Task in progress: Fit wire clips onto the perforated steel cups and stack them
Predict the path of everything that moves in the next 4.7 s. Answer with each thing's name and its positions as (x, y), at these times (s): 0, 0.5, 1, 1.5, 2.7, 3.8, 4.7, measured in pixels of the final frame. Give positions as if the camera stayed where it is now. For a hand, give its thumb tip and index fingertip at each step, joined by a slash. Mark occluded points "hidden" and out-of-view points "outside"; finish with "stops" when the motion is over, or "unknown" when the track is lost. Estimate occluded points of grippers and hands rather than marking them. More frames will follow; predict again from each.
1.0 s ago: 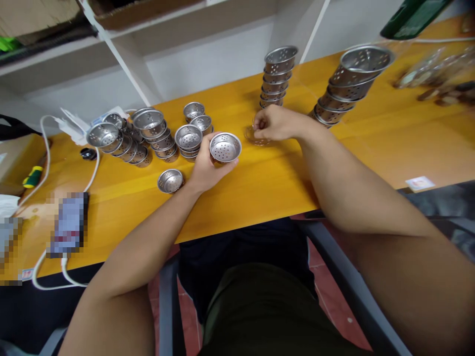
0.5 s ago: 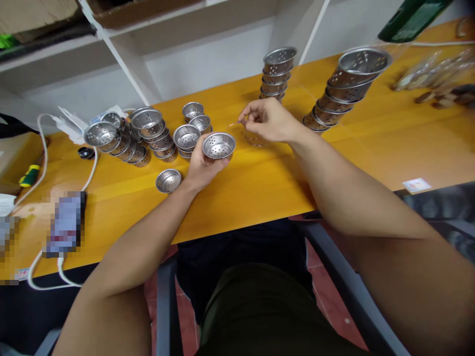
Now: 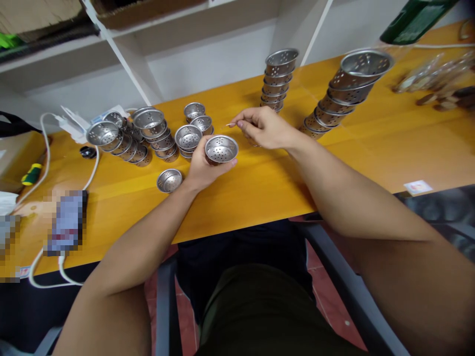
thin wire clip: (232, 125) (225, 130) (225, 135) (226, 135) (225, 153) (228, 150) (238, 151)
left hand: (236, 165)/(220, 140) (231, 162)/(216, 136) (233, 163)/(217, 135) (233, 159)/(215, 135) (248, 169)/(219, 151) (248, 166)/(219, 148) (247, 165)/(217, 146)
right hand: (225, 127)/(231, 127) (219, 139)/(224, 135) (223, 143)/(222, 139) (225, 142)/(221, 138) (220, 148)/(221, 151) (225, 159)/(222, 143) (221, 147)/(224, 132)

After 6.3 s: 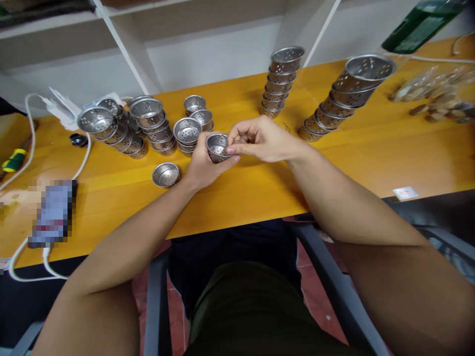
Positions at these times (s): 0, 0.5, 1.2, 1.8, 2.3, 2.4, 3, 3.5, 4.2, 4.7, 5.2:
perforated steel cup: (217, 147) (217, 148) (215, 144) (236, 97) (193, 97) stops
perforated steel cup: (166, 175) (166, 175) (166, 175) (166, 175) (166, 175) (166, 175) (166, 175) (164, 158) (228, 154) (226, 150) (225, 151)
left hand: (242, 160)/(219, 139) (238, 159)/(219, 139) (237, 162)/(213, 130) (239, 163)/(230, 142) (239, 166)/(238, 154) (240, 166)/(238, 155) (246, 190)/(253, 177) (248, 196)/(254, 171) (236, 166)/(226, 135) (234, 164)/(223, 132) (234, 163)/(224, 133)
right hand: (221, 160)/(231, 150) (223, 162)/(231, 151) (223, 164)/(216, 153) (224, 119)/(230, 82) (189, 108)/(198, 93) (184, 106)/(195, 94) (173, 150)/(171, 152) (180, 168)/(183, 173) (254, 133)/(251, 129) (252, 142)/(251, 145) (252, 141)/(249, 144)

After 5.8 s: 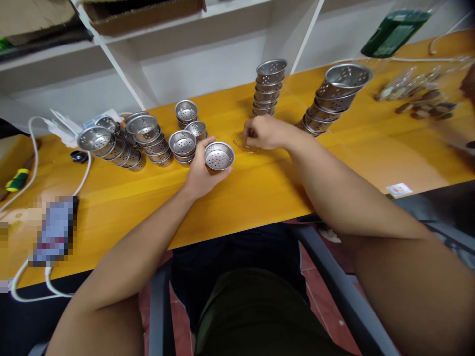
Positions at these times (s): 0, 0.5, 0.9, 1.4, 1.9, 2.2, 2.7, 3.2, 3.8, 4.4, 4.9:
perforated steel cup: (219, 157) (218, 156) (214, 153) (215, 154) (216, 154) (215, 154) (214, 156) (212, 156) (214, 154) (227, 125) (193, 122)
thin wire clip: (246, 137) (228, 121) (236, 109) (227, 129) (225, 141) (225, 143) (219, 148) (222, 154) hidden hidden hidden
left hand: (229, 169)/(213, 140) (231, 170)/(214, 142) (227, 173)/(211, 142) (224, 172)/(213, 141) (227, 170)/(216, 144) (227, 170)/(216, 142) (230, 166)/(218, 146) (231, 170)/(216, 144) (232, 168)/(212, 140) (240, 176)/(225, 146) (238, 180)/(237, 165)
right hand: (249, 141)/(245, 141) (225, 138)/(232, 129) (221, 121)/(235, 124) (215, 131)/(223, 129) (215, 143)/(218, 145) (217, 146)/(219, 147) (209, 150)/(216, 149) (219, 169)/(223, 156) (219, 159)/(217, 150) (222, 142)/(221, 102) (193, 136)/(197, 135)

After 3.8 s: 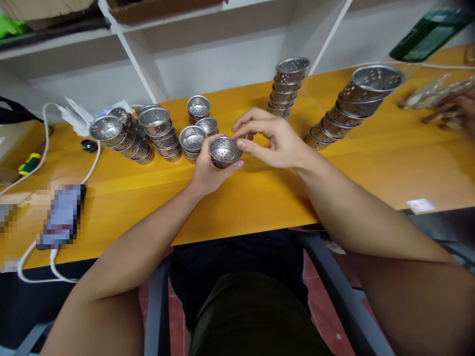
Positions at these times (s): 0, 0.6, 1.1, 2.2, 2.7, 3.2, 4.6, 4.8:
perforated steel cup: (224, 151) (243, 121) (205, 117) stops
stack of perforated steel cups: (286, 85) (286, 85) (286, 85) (279, 93) (262, 97) (239, 139) (268, 106) (268, 106)
perforated steel cup: hidden hidden hidden hidden hidden hidden (241, 149) (269, 143)
left hand: (241, 167)/(223, 137) (248, 176)/(235, 144) (246, 180)/(246, 165) (245, 180)/(246, 166) (246, 172)/(230, 136) (252, 171)/(235, 154) (249, 181)/(235, 143) (251, 182)/(234, 141)
right hand: (230, 157)/(227, 147) (233, 140)/(236, 98) (203, 131)/(207, 130) (256, 81)/(273, 67) (254, 105)/(258, 67) (228, 157)/(227, 124) (228, 169)/(220, 142) (264, 163)/(253, 121)

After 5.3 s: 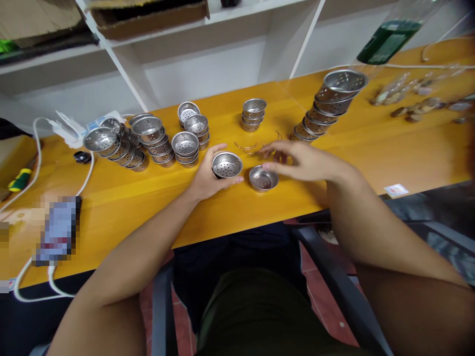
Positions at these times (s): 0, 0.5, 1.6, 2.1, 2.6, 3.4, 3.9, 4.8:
perforated steel cup: (226, 164) (229, 164) (225, 157) (217, 150) (217, 150) (218, 156) (214, 153) (208, 150)
thin wire clip: hidden (247, 148) (234, 116) (232, 116) (225, 136) (222, 146) (224, 150) hidden
left hand: (244, 183)/(226, 147) (244, 185)/(228, 147) (238, 170)/(217, 138) (228, 170)/(205, 127) (228, 167)/(211, 130) (232, 167)/(217, 132) (230, 164)/(210, 131) (225, 164)/(202, 129)
right hand: (258, 170)/(254, 160) (261, 156)/(261, 156) (227, 118)/(234, 119) (225, 121)/(230, 121) (218, 144)/(225, 143) (211, 145)/(216, 145) (221, 163)/(224, 149) (217, 165)/(216, 156)

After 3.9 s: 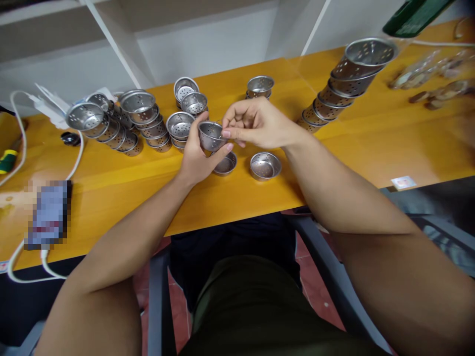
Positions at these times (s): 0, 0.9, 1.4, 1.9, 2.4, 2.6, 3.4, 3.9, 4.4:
perforated steel cup: (212, 136) (205, 132) (206, 132) (230, 100) (220, 111) stops
perforated steel cup: (225, 164) (225, 164) (225, 164) (225, 164) (221, 158) (223, 150) (220, 140) (216, 135) (213, 136)
thin wire clip: hidden hidden hidden hidden hidden hidden (250, 122) (249, 101) (235, 103)
left hand: (229, 150)/(209, 112) (224, 149)/(200, 109) (227, 146)/(197, 103) (238, 160)/(223, 123) (228, 170)/(222, 134) (226, 165)/(219, 131) (227, 155)/(214, 123) (231, 151)/(212, 117) (227, 152)/(209, 116)
right hand: (219, 146)/(223, 132) (215, 149)/(214, 140) (213, 153)/(214, 139) (221, 119)/(231, 106) (227, 116)/(226, 104) (248, 110)/(245, 110) (248, 130)/(251, 125) (231, 106)/(235, 97) (227, 105)/(236, 106)

